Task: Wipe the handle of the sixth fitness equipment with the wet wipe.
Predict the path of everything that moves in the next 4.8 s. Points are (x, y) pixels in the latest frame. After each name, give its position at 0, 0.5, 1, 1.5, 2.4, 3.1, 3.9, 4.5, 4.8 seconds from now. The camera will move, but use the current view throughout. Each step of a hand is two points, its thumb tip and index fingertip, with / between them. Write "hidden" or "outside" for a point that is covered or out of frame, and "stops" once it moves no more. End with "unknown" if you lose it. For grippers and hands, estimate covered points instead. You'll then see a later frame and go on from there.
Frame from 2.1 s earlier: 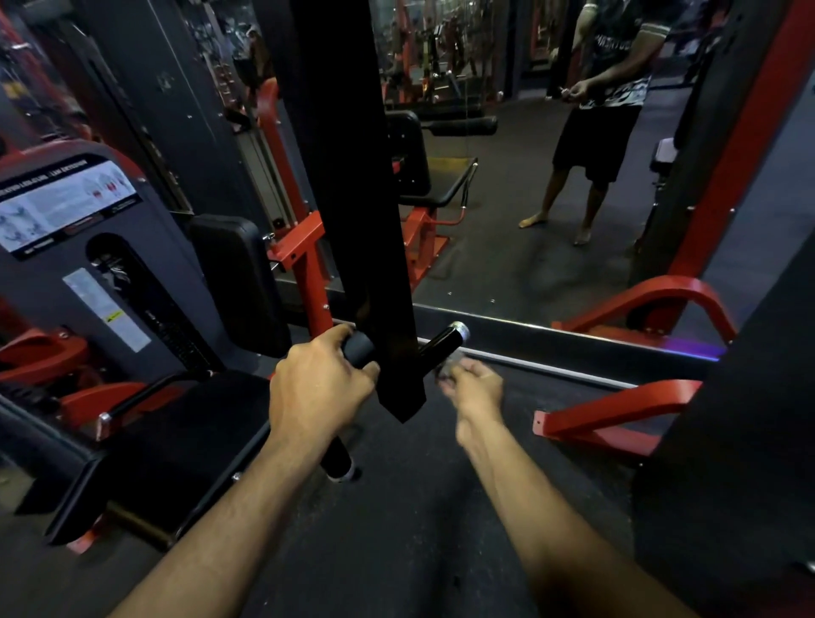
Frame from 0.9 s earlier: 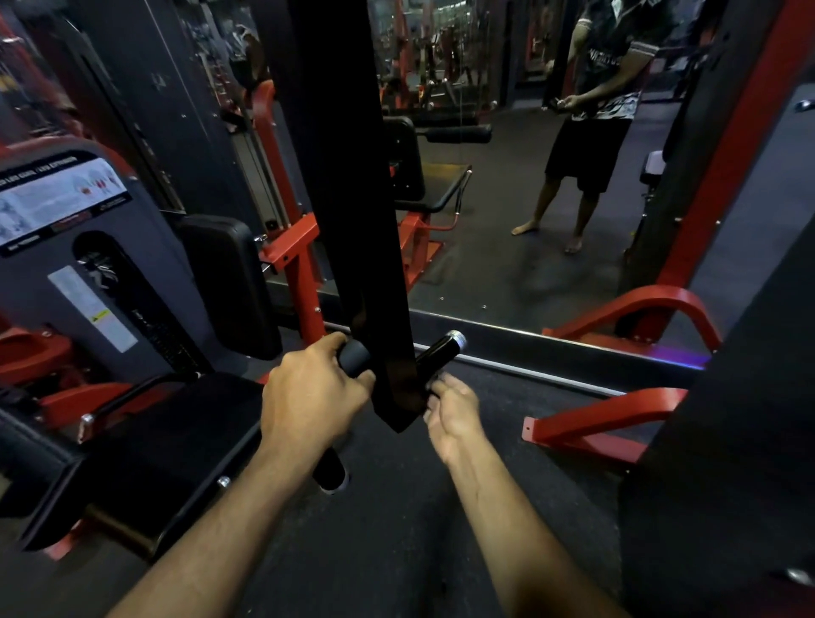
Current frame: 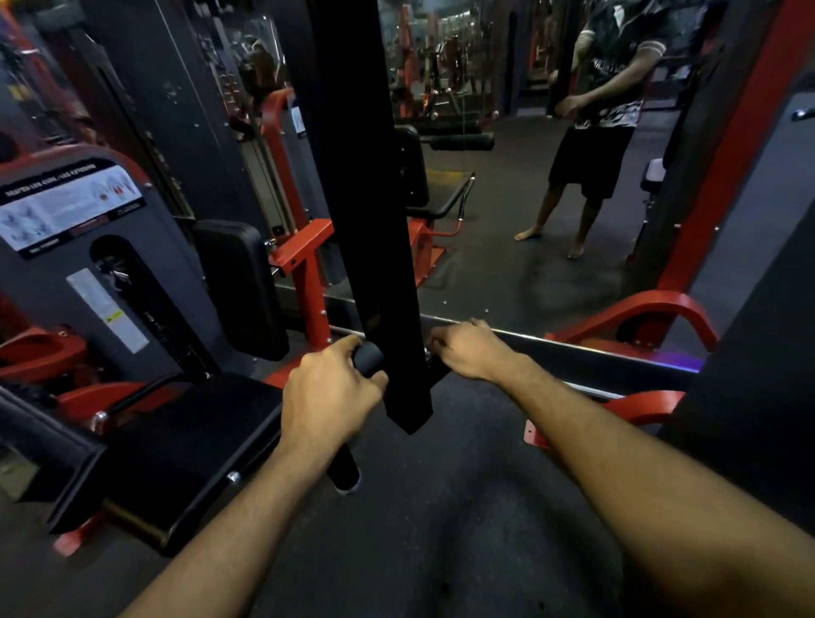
right hand: (437, 346)/(440, 353) (431, 359)/(423, 367) (429, 362)/(430, 364) (437, 346)/(444, 357) (473, 354)/(462, 352) (474, 343)/(482, 355) (438, 345)/(427, 339) (421, 353)/(424, 363) (424, 339)/(429, 348)

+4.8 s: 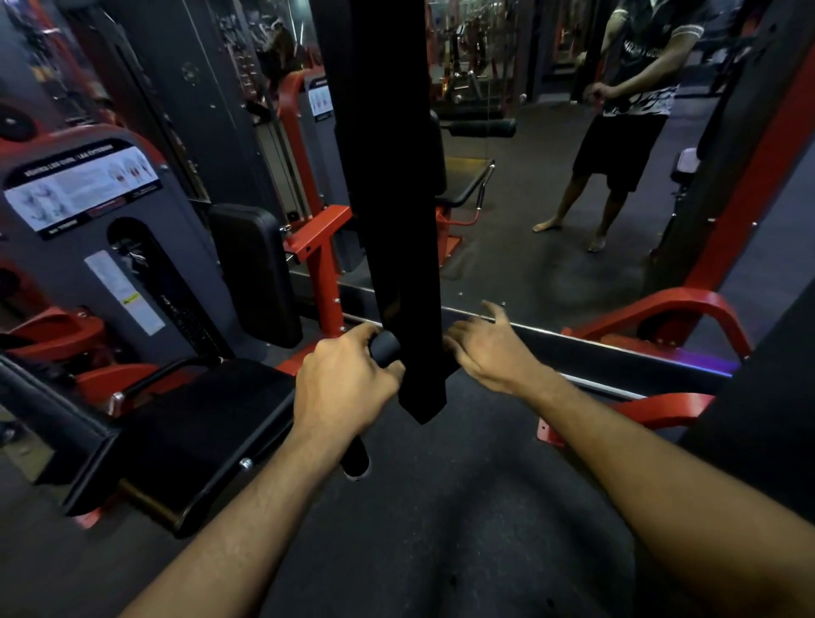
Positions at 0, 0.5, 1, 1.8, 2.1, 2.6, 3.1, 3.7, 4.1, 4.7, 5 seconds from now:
crumpled grey wet wipe: hidden hidden hidden (481, 338) (474, 363) (458, 422) (403, 382) (399, 365) (376, 377) (330, 436) (353, 385)
left hand: (395, 355)/(382, 339) (396, 357)/(384, 345) (395, 355)/(380, 338) (388, 349)/(375, 338) (392, 351)/(378, 340) (348, 379)/(377, 386) (354, 435)/(405, 475) (348, 441)/(400, 493) (345, 437)/(394, 486) (356, 468)/(374, 461) (377, 499)/(367, 460)
right hand: (446, 336)/(450, 344) (470, 311)/(452, 327) (499, 325)/(463, 329) (496, 335)/(476, 338) (453, 356)/(437, 345) (471, 391)/(440, 386) (420, 405)/(407, 366) (413, 379)/(410, 352) (397, 411)/(382, 364) (350, 485)/(332, 436) (359, 396)/(362, 377)

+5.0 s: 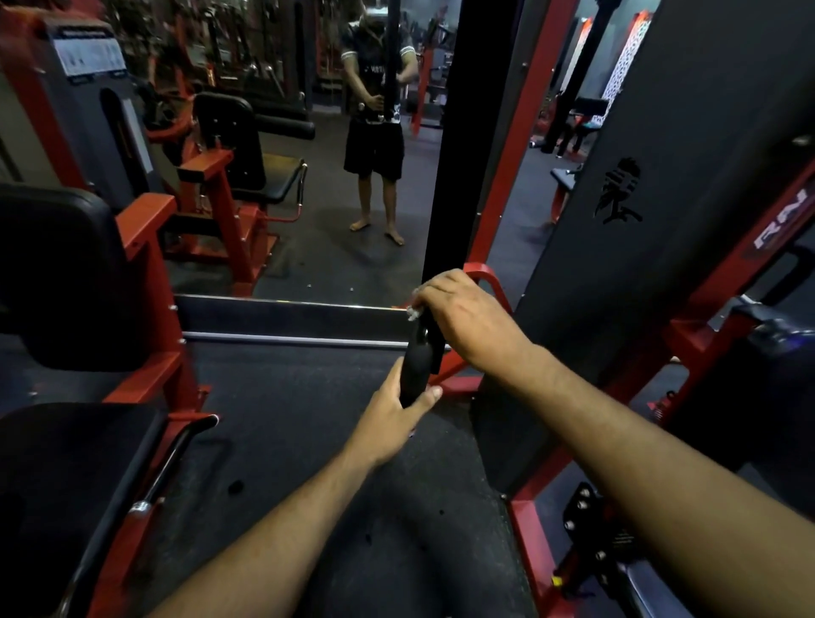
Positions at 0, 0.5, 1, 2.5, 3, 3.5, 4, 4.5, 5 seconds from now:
crumpled grey wet wipe: (415, 310) (413, 329) (414, 363) (440, 343) (419, 390) (417, 369) (414, 367) (399, 406) (406, 381)
left hand: (441, 387)/(436, 359) (434, 390)/(426, 350) (408, 409)/(430, 354) (454, 310)/(450, 270) (444, 300)/(440, 267) (442, 300)/(434, 267) (438, 299)/(427, 265) stops
right hand: (428, 313)/(418, 303) (427, 335)/(415, 321) (431, 374)/(419, 362) (450, 357)/(453, 354) (418, 399)/(423, 395) (416, 387)/(415, 364) (413, 378)/(414, 347) (403, 414)/(396, 390) (411, 389)/(400, 369)

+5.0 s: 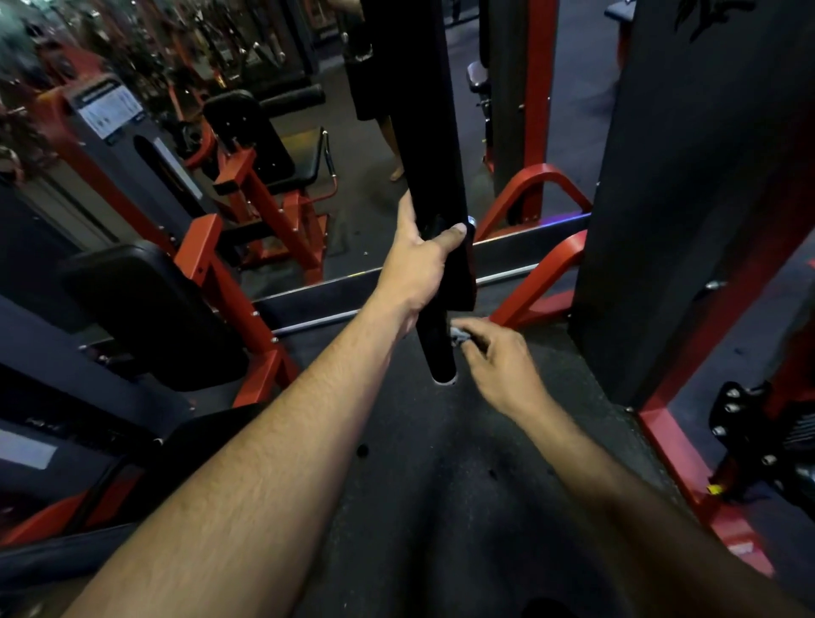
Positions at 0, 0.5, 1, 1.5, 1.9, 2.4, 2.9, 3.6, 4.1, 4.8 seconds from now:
crumpled grey wet wipe: (460, 335) (457, 311) (455, 355) (435, 312) (434, 304) (432, 294) (456, 272) (493, 239) (503, 273) (515, 315)
left hand: (463, 228)/(437, 192) (457, 229)/(434, 196) (460, 218)/(433, 195) (413, 375)/(446, 359) (404, 387)/(443, 355) (405, 384)/(454, 359) (426, 379)/(474, 359) (445, 367)/(494, 366) (455, 364)/(509, 363) (481, 367)/(510, 376)
right hand: (468, 343)/(449, 323) (453, 321)/(436, 313) (463, 359)/(454, 364) (465, 313)/(432, 300) (470, 387)/(443, 385) (450, 288)/(422, 288) (492, 393)/(484, 390) (499, 280)/(472, 283) (540, 390)/(510, 386) (513, 316)/(506, 300)

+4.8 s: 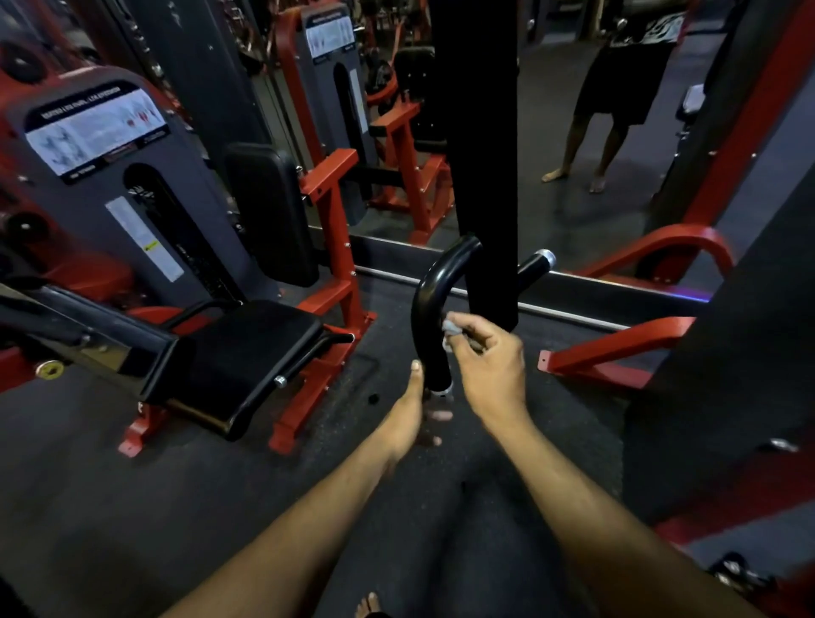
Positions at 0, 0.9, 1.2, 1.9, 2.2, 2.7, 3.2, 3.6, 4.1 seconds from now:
crumpled grey wet wipe: (451, 331) (449, 291) (446, 355) hidden hidden hidden hidden (352, 274) (377, 241)
left hand: (418, 362)/(451, 387) (430, 286)/(423, 253) (427, 288)/(424, 265) (427, 354)/(413, 359) (424, 357)/(421, 355) (400, 372)/(414, 359) (398, 346)/(379, 346) (401, 351)/(403, 342) (406, 347)/(393, 345)
right hand: (453, 332)/(446, 314) (438, 312)/(425, 305) (453, 355)/(437, 352) (398, 238)/(397, 243) (386, 254)/(388, 255) (337, 342)/(349, 345) (358, 206)/(378, 215) (350, 309)/(343, 294) (386, 265)/(376, 245)

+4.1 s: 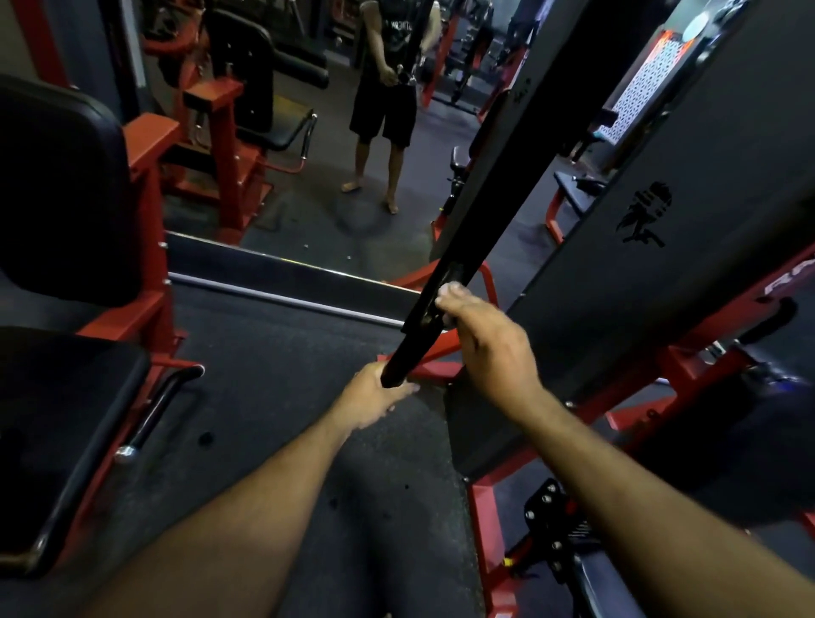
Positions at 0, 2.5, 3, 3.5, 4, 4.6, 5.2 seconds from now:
crumpled grey wet wipe: (447, 294) hidden hidden (485, 452) (722, 522) (785, 509) (749, 471)

